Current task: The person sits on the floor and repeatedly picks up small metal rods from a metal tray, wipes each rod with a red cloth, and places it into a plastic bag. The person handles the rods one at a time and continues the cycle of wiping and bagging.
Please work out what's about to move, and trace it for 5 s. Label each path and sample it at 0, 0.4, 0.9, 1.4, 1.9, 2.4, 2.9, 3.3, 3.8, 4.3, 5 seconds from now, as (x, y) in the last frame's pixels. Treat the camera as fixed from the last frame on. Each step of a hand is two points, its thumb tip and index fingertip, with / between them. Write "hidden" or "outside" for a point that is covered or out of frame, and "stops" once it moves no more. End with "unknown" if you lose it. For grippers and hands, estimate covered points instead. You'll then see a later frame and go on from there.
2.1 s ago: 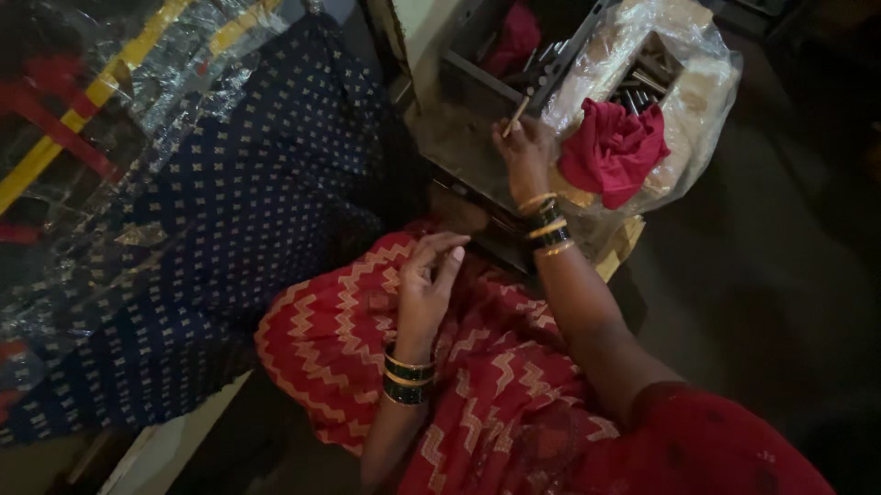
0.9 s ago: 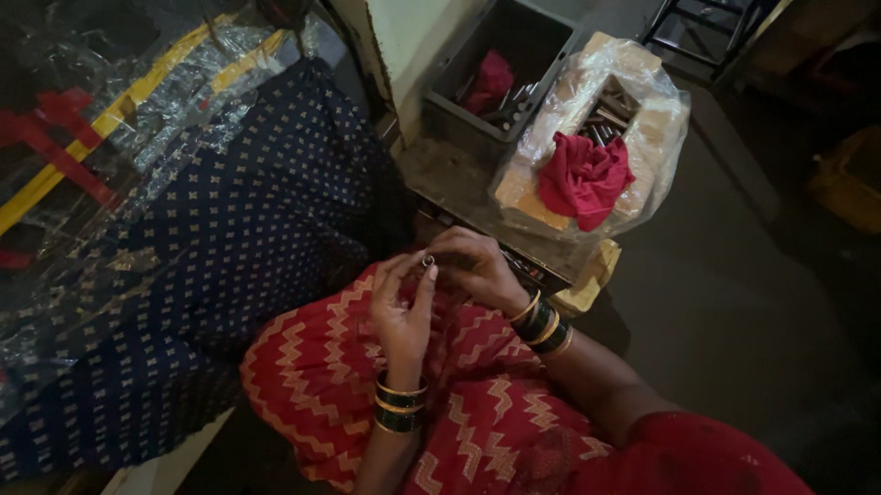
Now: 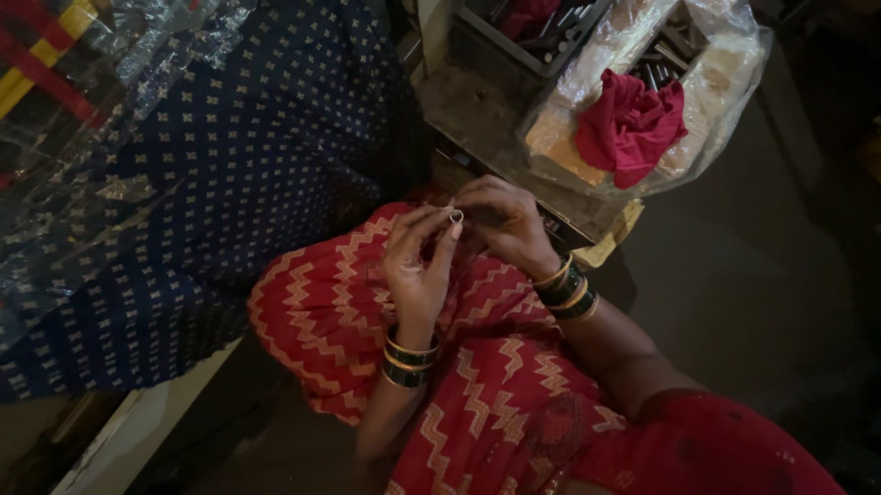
short metal tube: (457, 217) (447, 219) (449, 224) (449, 226) (447, 228) (608, 111) (654, 46) hidden hidden hidden hidden
sliding machine door covered with plastic and blue cloth: (149, 96) (149, 96) (149, 96) (149, 96) (149, 96) (149, 96) (149, 96) (149, 96) (134, 82) (123, 107) outside
left hand: (457, 227)/(450, 209) (442, 228)/(440, 208) (433, 228)/(436, 211) (420, 225)/(427, 212) (428, 223)/(437, 210) (491, 238)/(498, 229) (519, 238)/(528, 234) (474, 158)/(470, 139) outside outside (50, 73)/(60, 75)
right hand: (463, 219)/(457, 205) (459, 242)/(455, 217) (456, 249)/(451, 219) (458, 250)/(450, 226) (456, 251)/(449, 229) (603, 115)/(609, 105) (659, 57)/(674, 33) (594, 104)/(607, 86) (597, 120)/(595, 117) (601, 113)/(608, 98) (623, 94)/(624, 96)

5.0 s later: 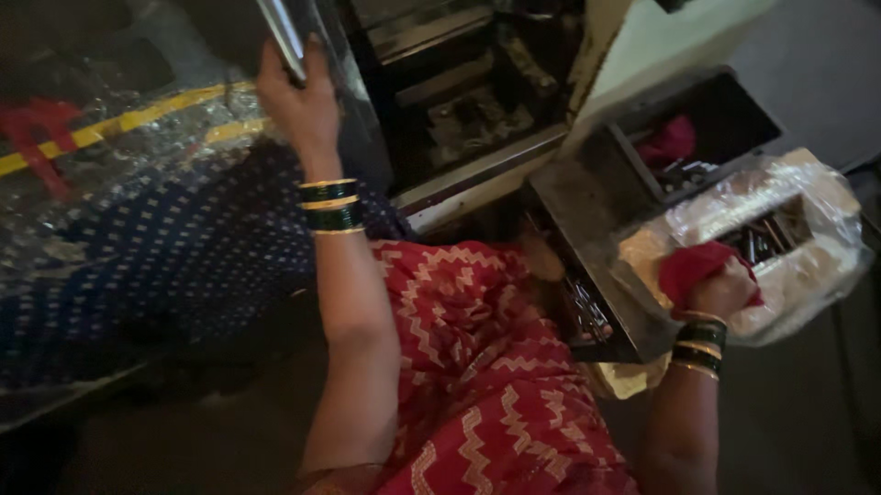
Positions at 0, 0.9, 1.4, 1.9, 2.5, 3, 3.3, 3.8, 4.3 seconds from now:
bright red cloth: (694, 272) (694, 272) (694, 272) (694, 272) (694, 272) (694, 272) (694, 272) (720, 271) (620, 308)
sliding machine door covered with plastic and blue cloth: (121, 172) outside (147, 165) (325, 92) (375, 78) stops
left hand: (311, 42)/(314, 46) (156, 81)/(165, 94) (332, 41)/(309, 33) outside outside (573, 202)/(540, 148) (562, 301)/(549, 260) (578, 327)/(573, 290) (547, 288)/(570, 281)
right hand: (712, 249)/(711, 252) (712, 263)/(710, 264) (710, 269)/(711, 267) (674, 139)/(688, 119) (667, 35)/(675, 18) (722, 54)/(733, 27) (700, 222)/(723, 201) (704, 277)/(716, 270) (646, 315)/(670, 284)

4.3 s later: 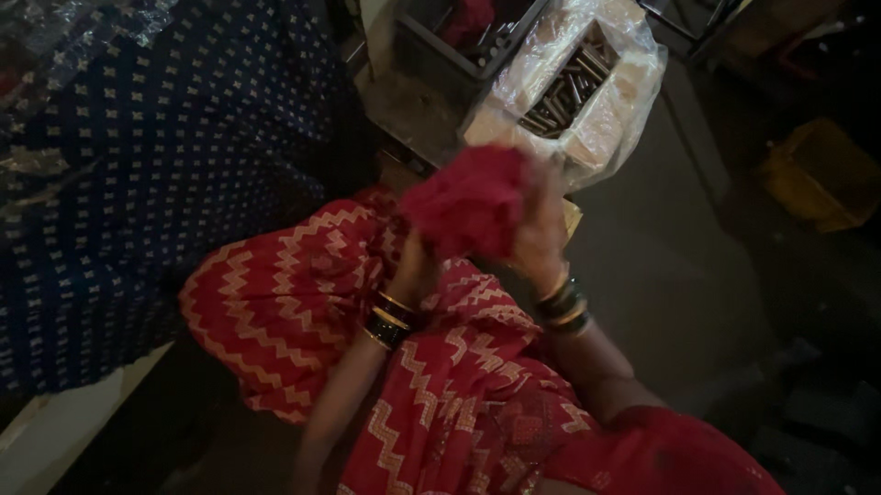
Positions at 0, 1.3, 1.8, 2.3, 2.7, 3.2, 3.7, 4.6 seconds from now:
bright red cloth: (471, 202) (435, 237) (414, 233) (440, 223) (446, 224) (429, 235) (401, 196) (472, 184)
left hand: (426, 211)/(448, 195) (427, 227)/(432, 214) (452, 267)/(454, 242) (467, 272)/(477, 257) (464, 258)/(473, 263) (462, 256)/(472, 243) (421, 227)/(448, 218) (466, 217)/(484, 209)
right hand: (513, 194)/(519, 156) (451, 243)/(460, 227) (406, 266)/(414, 240) (461, 222)/(467, 218) (475, 215)/(477, 218) (472, 202)/(484, 216) (439, 200)/(446, 190) (458, 208)/(466, 189)

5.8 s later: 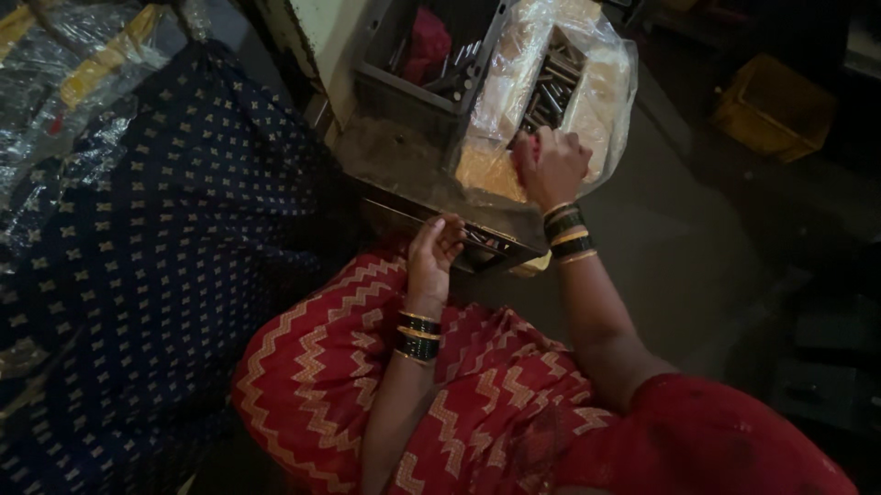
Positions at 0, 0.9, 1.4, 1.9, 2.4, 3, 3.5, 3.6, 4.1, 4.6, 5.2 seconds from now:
dark red rag: (425, 45) (425, 45) (419, 48) (418, 19) (407, 59) (406, 54) (400, 58) (400, 59) (404, 57) outside (465, 51)
left hand: (437, 224)/(449, 217) (431, 228)/(441, 220) (422, 229)/(434, 221) (422, 228)/(433, 221) (420, 228)/(433, 222) (421, 234)/(435, 228) (420, 232)/(433, 227) (420, 230)/(433, 226) (418, 227)/(430, 221) (419, 224)/(431, 217) (420, 217)/(431, 214)
right hand: (521, 137)/(534, 143) (479, 52)/(486, 15) (413, 81)/(407, 44) (418, 23)/(406, 3) (414, 81)/(395, 68) (410, 62)/(397, 66) (406, 63)/(382, 69) (405, 63)/(387, 64) (413, 66)/(405, 71) (430, 13)/outside (460, 70)/(461, 41)

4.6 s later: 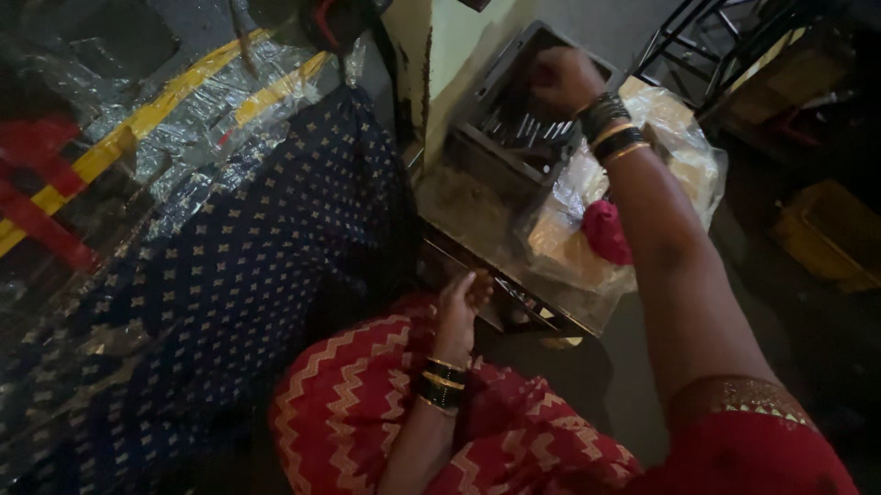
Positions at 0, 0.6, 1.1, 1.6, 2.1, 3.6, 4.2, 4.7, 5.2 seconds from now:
dark red rag: (540, 78) (566, 130) (513, 198) (497, 210) (487, 202) hidden hidden hidden hidden
long metal rod: hidden (540, 155) (481, 201) (479, 196) (479, 198) hidden hidden hidden hidden
left hand: (469, 274)/(482, 270) (473, 268)/(484, 267) (476, 223)/(477, 200) (476, 237)/(484, 192) (477, 234)/(473, 188) (474, 253)/(493, 206) (447, 245)/(461, 193) (488, 253)/(490, 203) (479, 250)/(495, 206)
right hand: (526, 86)/(530, 72) (551, 145)/(559, 120) (498, 204)/(498, 184) (495, 213)/(495, 199) (492, 215)/(491, 200) (458, 219)/(469, 194) (452, 225)/(460, 214) (460, 208)/(467, 198) (450, 229)/(488, 188)

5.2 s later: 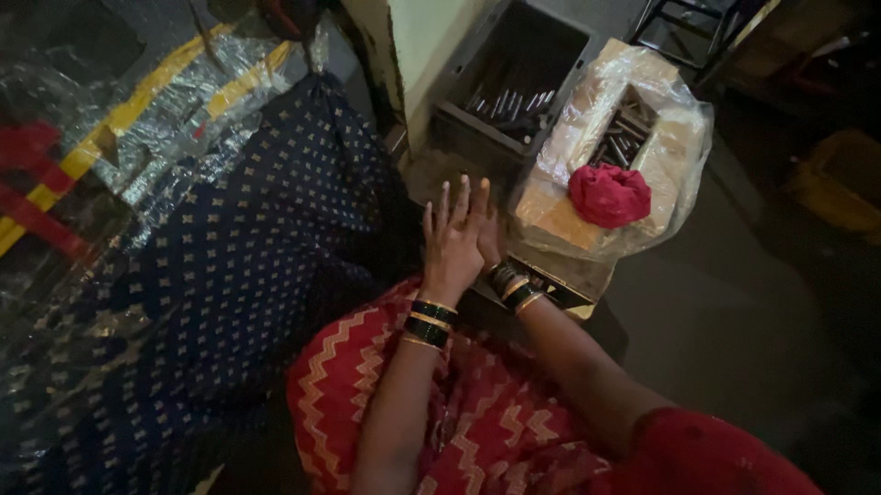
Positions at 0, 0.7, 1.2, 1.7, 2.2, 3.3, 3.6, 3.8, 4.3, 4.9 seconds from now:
dark red rag: hidden hidden hidden hidden hidden (475, 228) (480, 236) (483, 235) (508, 230) (561, 206)
long metal rod: hidden hidden hidden hidden (466, 177) (462, 211) (463, 213) (463, 213) (464, 207) (526, 228)
left hand: (474, 229)/(485, 183) (478, 235)/(478, 185) (473, 232)/(482, 186) (459, 230)/(470, 181) (468, 231)/(476, 182) (445, 199)/(443, 194) (438, 199)/(440, 199) (432, 200)/(436, 200) (410, 196)/(418, 204) (509, 254)/(498, 276)
right hand: (446, 212)/(480, 168) (453, 201)/(458, 188) (464, 190)/(467, 181) (450, 200)/(455, 174) (455, 208)/(469, 170) (472, 220)/(484, 212) (477, 225)/(488, 217) (481, 227)/(494, 222) (512, 214)/(504, 207) (575, 184)/(553, 184)

